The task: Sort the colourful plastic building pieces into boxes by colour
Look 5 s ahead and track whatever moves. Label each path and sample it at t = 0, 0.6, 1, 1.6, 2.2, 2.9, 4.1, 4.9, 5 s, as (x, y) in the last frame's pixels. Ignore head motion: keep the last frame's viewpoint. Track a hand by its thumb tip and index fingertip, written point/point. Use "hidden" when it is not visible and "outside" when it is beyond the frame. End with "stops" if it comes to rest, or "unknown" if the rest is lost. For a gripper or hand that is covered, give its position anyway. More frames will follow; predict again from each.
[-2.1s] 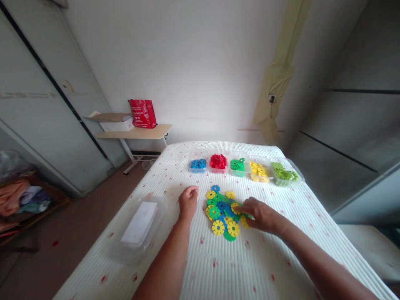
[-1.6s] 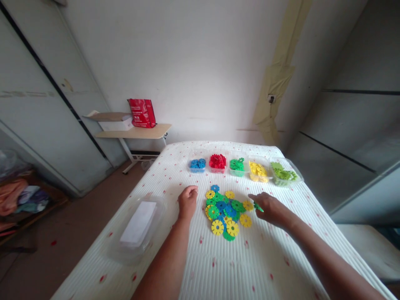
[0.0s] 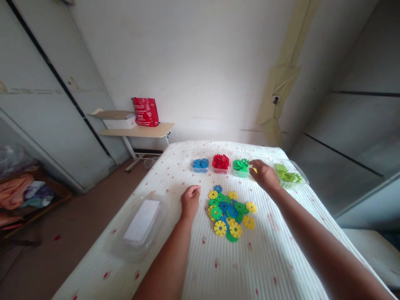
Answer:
yellow plastic gear disc: (251, 208) (251, 208) (251, 208) (251, 208) (254, 208) (240, 193) hidden hidden hidden
green plastic gear disc: hidden hidden hidden hidden hidden hidden (240, 206) (240, 205) (246, 196)
left hand: (198, 191)/(200, 189) (215, 200)/(212, 192) (216, 197)/(214, 192) (234, 197)/(232, 192) (253, 212)/(252, 205) (241, 199)/(242, 190) (197, 197)/(201, 193) stops
right hand: (252, 170)/(247, 166) (261, 194)/(257, 194) (261, 195)/(257, 194) (261, 195)/(257, 194) (265, 193)/(261, 192) (267, 191)/(264, 190) (254, 201)/(250, 197) (243, 210)/(239, 202) (247, 204)/(245, 197)

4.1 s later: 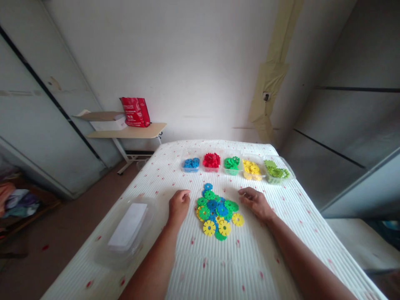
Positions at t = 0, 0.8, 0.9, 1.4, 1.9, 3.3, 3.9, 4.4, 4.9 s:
green plastic gear disc: (229, 204) (229, 203) (235, 194) (231, 206) (222, 189) (227, 163) hidden hidden hidden
green plastic gear disc: hidden hidden hidden hidden hidden (215, 200) (215, 199) (221, 199) (212, 189)
right hand: (242, 198)/(239, 195) (231, 208)/(228, 200) (235, 201)/(234, 194) (236, 213)/(228, 205) (221, 194)/(219, 190) (227, 167)/(224, 160) (219, 205)/(210, 197) (221, 204)/(218, 198) (212, 193)/(208, 188)

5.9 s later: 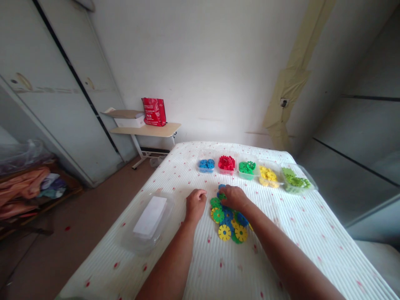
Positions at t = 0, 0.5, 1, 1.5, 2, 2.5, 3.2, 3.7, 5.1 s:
blue plastic gear disc: (222, 187) (222, 187) (222, 187) (222, 187) (222, 187) (222, 190) (223, 194) (229, 202) (210, 158)
green plastic gear disc: (222, 197) (216, 199) (214, 196) (247, 166) hidden hidden hidden hidden hidden
left hand: (202, 195)/(207, 194) (199, 191)/(200, 189) (199, 191)/(201, 190) (199, 191)/(201, 190) (221, 189)/(216, 186) (227, 187)/(227, 184) (221, 199)/(224, 196) (228, 208)/(233, 201) (211, 162)/(213, 156)
right hand: (223, 200)/(221, 193) (217, 202)/(212, 197) (215, 201)/(212, 195) (247, 168)/(247, 162) (256, 195)/(255, 199) stops

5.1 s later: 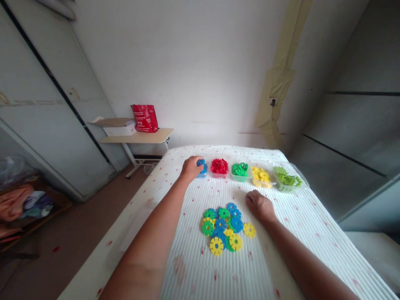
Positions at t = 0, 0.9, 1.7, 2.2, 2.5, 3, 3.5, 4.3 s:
blue plastic gear disc: (237, 225) (237, 225) (257, 214) stops
green plastic gear disc: hidden hidden (240, 218) (240, 218) (242, 214) (239, 221) (222, 210) (240, 166)
left hand: (201, 168)/(203, 161) (187, 206)/(194, 202) stops
right hand: (249, 198)/(248, 202) (245, 208)/(242, 204) (254, 219)/(252, 210) (246, 224)/(238, 215) (243, 220)/(239, 212) (240, 227)/(235, 216) (222, 217)/(223, 208) (240, 169)/(242, 161)

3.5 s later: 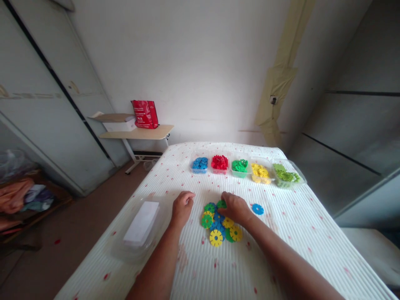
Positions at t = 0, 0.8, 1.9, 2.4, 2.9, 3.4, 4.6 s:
blue plastic gear disc: (258, 209) (258, 209) (254, 207) (236, 195) (236, 195) hidden (223, 193)
green plastic gear disc: (222, 204) (241, 162) hidden hidden hidden hidden hidden
blue plastic gear disc: (232, 201) (232, 201) (232, 201) (232, 201) (236, 196) hidden (223, 194)
blue plastic gear disc: hidden (236, 206) (236, 206) (236, 206) (236, 206) (233, 204) (223, 194)
blue plastic gear disc: hidden (237, 217) (237, 217) (237, 217) (237, 217) (237, 217) (222, 202)
right hand: (222, 210)/(223, 202) (240, 165)/(242, 157) (254, 210)/(254, 205) (235, 199)/(232, 194) (235, 195)/(232, 196) (232, 206)/(232, 201) (216, 196)/(219, 193)

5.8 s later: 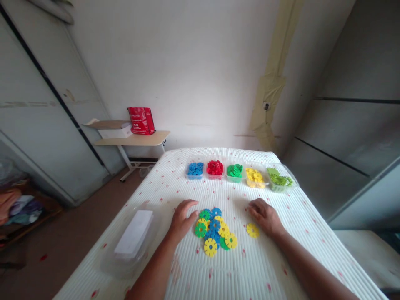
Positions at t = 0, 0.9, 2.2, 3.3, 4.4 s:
yellow plastic gear disc: (252, 230) (252, 230) (252, 230) (252, 222) hidden
yellow plastic gear disc: (210, 247) (227, 222) (228, 234) stops
yellow plastic gear disc: (231, 240) (236, 202) (243, 199) hidden hidden
green plastic gear disc: (224, 243) (235, 221) stops
green plastic gear disc: (205, 215) (214, 198) stops
left hand: (194, 212)/(198, 206) (225, 234)/(226, 210) (196, 205)/(199, 204) stops
right hand: (250, 208)/(248, 209) (241, 225)/(235, 211) (245, 204)/(240, 195) (256, 224)/(248, 218) (228, 211)/(226, 206)

